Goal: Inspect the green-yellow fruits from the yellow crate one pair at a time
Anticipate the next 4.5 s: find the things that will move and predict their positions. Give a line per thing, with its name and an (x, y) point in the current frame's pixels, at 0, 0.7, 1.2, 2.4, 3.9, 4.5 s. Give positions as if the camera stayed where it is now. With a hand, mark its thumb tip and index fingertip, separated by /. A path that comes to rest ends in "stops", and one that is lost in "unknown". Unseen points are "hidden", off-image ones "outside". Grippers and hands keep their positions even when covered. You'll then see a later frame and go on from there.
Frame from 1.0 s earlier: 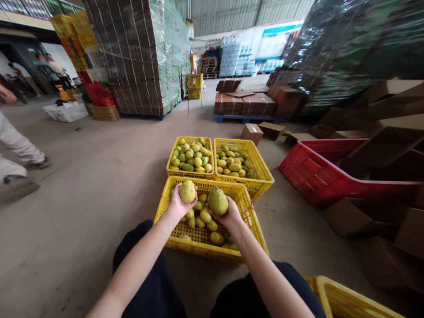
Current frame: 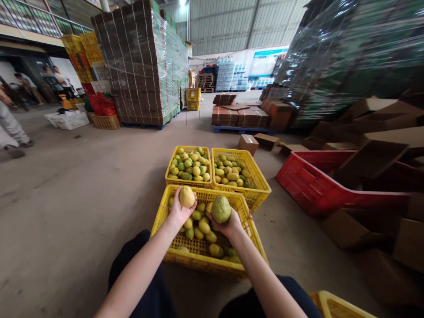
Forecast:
pale yellow fruit: (187, 197) (189, 206) (197, 214) (196, 202) (191, 196) (186, 201)
dark green fruit: (221, 209) (216, 213) (214, 221) (213, 209) (215, 201) (209, 201)
left hand: (181, 187)/(189, 189) (189, 189)/(194, 196) (195, 200)/(201, 200) (191, 194)/(198, 194) (181, 185)/(188, 184) (176, 183)/(189, 189)
right hand: (221, 203)/(220, 202) (219, 197)/(214, 203) (221, 209)/(212, 214) (214, 199)/(213, 200) (208, 206)/(220, 195) (203, 211)/(213, 197)

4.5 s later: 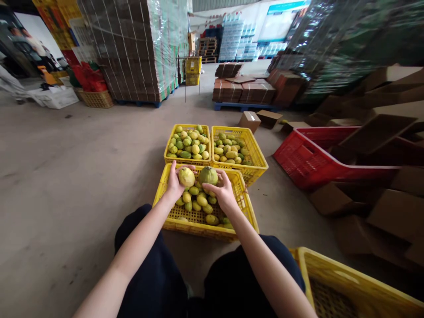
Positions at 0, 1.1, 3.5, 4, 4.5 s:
dark green fruit: (209, 177) (209, 186) (232, 182) (218, 189) (236, 159)
left hand: (176, 160)/(189, 166) (176, 163)/(186, 163) (180, 142)/(175, 138) (193, 213)/(192, 207) (194, 212)/(192, 207)
right hand: (203, 185)/(213, 172) (216, 172)/(205, 175) (237, 174)/(231, 173) (223, 180)/(217, 182) (247, 156)/(240, 162)

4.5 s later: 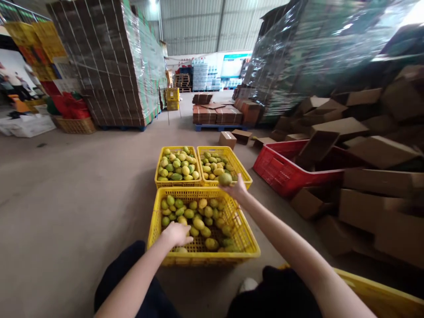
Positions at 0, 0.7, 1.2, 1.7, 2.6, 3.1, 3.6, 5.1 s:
green-yellow fruit: hidden hidden hidden (205, 200) (242, 215) (258, 215) (253, 214) (214, 220)
left hand: (194, 241)/(191, 236) (182, 245)/(181, 238) (169, 241)/(168, 234) (178, 239)/(176, 231) unknown
right hand: (235, 176)/(230, 182) (223, 220)/(222, 220) (217, 244)/(218, 240) (210, 193)/(205, 194) (243, 199)/(240, 203) (260, 201)/(255, 203) (254, 198)/(252, 202) (211, 207)/(211, 210)

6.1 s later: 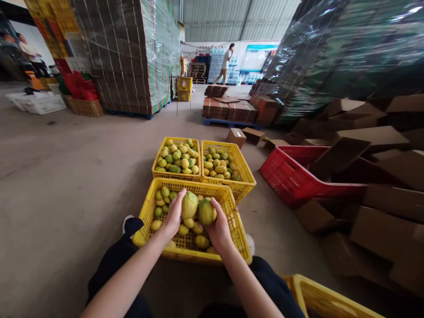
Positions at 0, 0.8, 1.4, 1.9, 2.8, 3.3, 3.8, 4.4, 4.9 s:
green-yellow fruit: (207, 211) (209, 210) (210, 217) (208, 214) (205, 210) (206, 210) (209, 202) (205, 205) (202, 201)
large ridged green-yellow fruit: (189, 205) (185, 205) (187, 214) (186, 209) (178, 205) (179, 202) (182, 198) (185, 202) (176, 199)
left hand: (188, 189)/(190, 194) (182, 189)/(191, 191) (188, 195)/(195, 202) (186, 192)/(193, 198) (170, 194)/(179, 195) (170, 193)/(181, 194) (184, 190)/(179, 187) (196, 211)/(185, 192) (170, 186)/(180, 188)
right hand: (209, 198)/(203, 201) (215, 194)/(210, 197) (215, 201)/(211, 206) (211, 198)/(209, 203) (209, 201)/(202, 203) (210, 202)/(202, 203) (204, 203)/(213, 197) (197, 212)/(207, 196) (206, 198)/(207, 198)

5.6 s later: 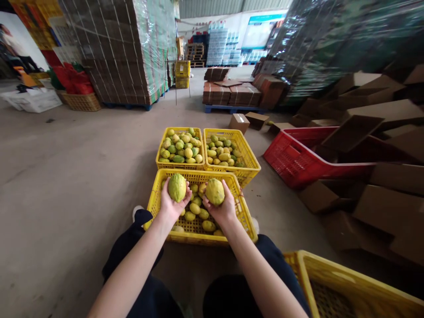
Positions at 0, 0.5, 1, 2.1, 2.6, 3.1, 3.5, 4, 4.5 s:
green-yellow fruit: (215, 192) (200, 195) (198, 200) (216, 199) (223, 196) (211, 191) (202, 188) (192, 184) (180, 185)
large ridged green-yellow fruit: (177, 187) (173, 189) (168, 190) (189, 196) (197, 198) (196, 195) (196, 198) (202, 199) (214, 188)
left hand: (171, 178)/(183, 177) (168, 176)/(174, 176) (164, 182)/(173, 178) (186, 182)/(191, 183) (191, 184)/(205, 182) (189, 182)/(205, 177) (190, 185)/(199, 177) (186, 176)/(193, 178) (174, 173)/(181, 175)
right hand: (219, 180)/(211, 183) (205, 184)/(196, 186) (199, 190)/(196, 191) (221, 188)/(214, 190) (230, 187)/(224, 187) unknown

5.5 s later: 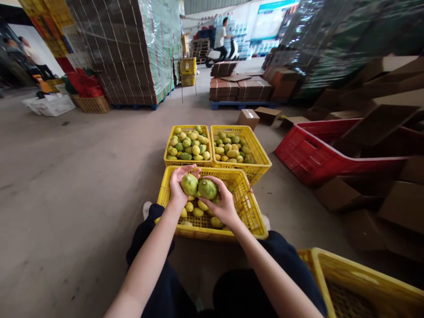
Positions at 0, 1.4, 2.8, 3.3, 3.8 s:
green-yellow fruit: (189, 185) (191, 183) (175, 189) (179, 188) (189, 187)
large ridged green-yellow fruit: (207, 189) (219, 190) (205, 194) (209, 191) (216, 190)
left hand: (181, 167)/(191, 168) (185, 171)/(195, 171) (171, 181)/(180, 181) (174, 179)/(186, 178) (185, 176)/(198, 177)
right hand: (200, 197)/(205, 179) (226, 175)/(218, 178) (207, 183)/(201, 186) (211, 182)/(207, 183) (221, 181)/(213, 181)

